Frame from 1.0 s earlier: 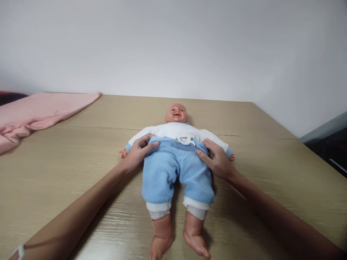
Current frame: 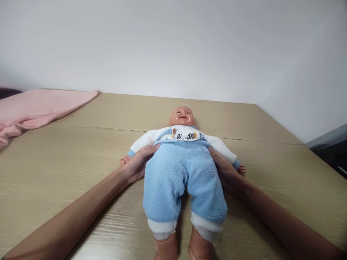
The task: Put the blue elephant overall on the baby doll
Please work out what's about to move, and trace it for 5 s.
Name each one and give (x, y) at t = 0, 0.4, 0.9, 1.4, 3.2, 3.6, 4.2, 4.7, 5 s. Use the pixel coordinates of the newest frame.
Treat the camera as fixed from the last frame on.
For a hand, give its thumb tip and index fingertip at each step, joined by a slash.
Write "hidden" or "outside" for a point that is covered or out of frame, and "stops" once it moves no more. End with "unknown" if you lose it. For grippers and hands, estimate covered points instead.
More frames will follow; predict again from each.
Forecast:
baby doll in white top: (183, 130) (183, 132) (183, 128) (183, 128) (181, 131) (181, 131) (172, 133) (178, 137) (178, 136)
left hand: (162, 145)/(162, 151) (161, 152)/(164, 152) (160, 155)/(161, 154) (160, 153)/(157, 155) (151, 135)/(151, 143) (155, 136)/(154, 143) (154, 138)/(151, 139) (148, 137)/(147, 138) (149, 140)/(148, 139)
right hand: (207, 145)/(196, 146) (205, 155)/(197, 149) (210, 150)/(200, 151) (204, 152)/(201, 154) (206, 145)/(207, 145) (212, 143)/(212, 152) (174, 122)/(175, 122) (147, 139)/(143, 139) (146, 129)/(141, 127)

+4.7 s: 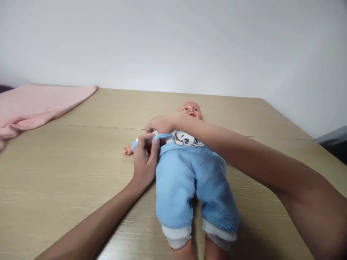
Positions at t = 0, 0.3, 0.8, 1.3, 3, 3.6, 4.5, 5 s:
baby doll in white top: (188, 136) (189, 135) (191, 137) (187, 138) (186, 129) (186, 129) (181, 132) (185, 132)
blue elephant overall: (194, 176) (194, 175) (195, 178) (192, 178) (191, 173) (192, 174) (187, 178) (190, 182)
left hand: (157, 138)/(156, 139) (159, 142)/(157, 140) (152, 152)/(150, 149) (148, 133)/(148, 138) (169, 123)/(167, 124) (167, 138)/(164, 134) (212, 138)/(213, 132) (215, 143)/(217, 140)
right hand: (154, 138)/(150, 139) (153, 128)/(148, 126) (170, 126)/(156, 122) (167, 128)/(167, 134) (184, 129)/(190, 125) (191, 131)/(193, 126) (236, 158)/(237, 150) (230, 145)/(235, 127)

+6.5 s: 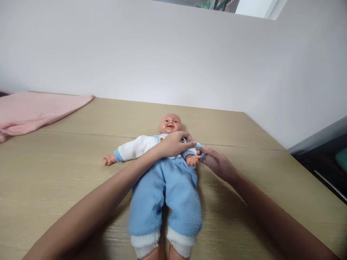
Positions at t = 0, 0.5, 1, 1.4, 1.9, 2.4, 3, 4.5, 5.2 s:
blue elephant overall: (166, 187) (166, 187) (166, 187) (168, 186) (168, 187) (167, 187) (167, 190) (169, 179) (168, 180)
left hand: (198, 143)/(191, 145) (189, 143)/(189, 142) (187, 137)/(189, 137) (190, 136)/(192, 138) (187, 135)/(188, 134) (183, 136)/(185, 135) (177, 138)/(183, 135) (142, 155)/(141, 153) outside/(145, 236)

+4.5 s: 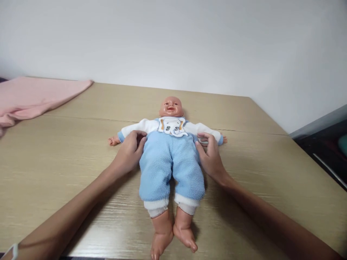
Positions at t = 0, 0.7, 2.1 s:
blue elephant overall: (172, 159) (172, 160) (170, 168)
left hand: (146, 138)/(145, 136) (149, 227)/(152, 203) (197, 134)/(201, 126)
right hand: (197, 143)/(199, 137) (195, 228)/(186, 205) (215, 143)/(221, 132)

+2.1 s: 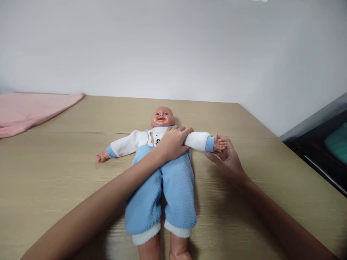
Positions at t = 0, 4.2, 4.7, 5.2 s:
baby doll in white top: (161, 134) (133, 120) (143, 122) (157, 124)
blue elephant overall: (162, 181) (116, 164) (123, 165) (145, 179)
right hand: (206, 152)/(212, 139) (149, 155)/(147, 153) (154, 144)/(152, 135) (176, 133)/(167, 141)

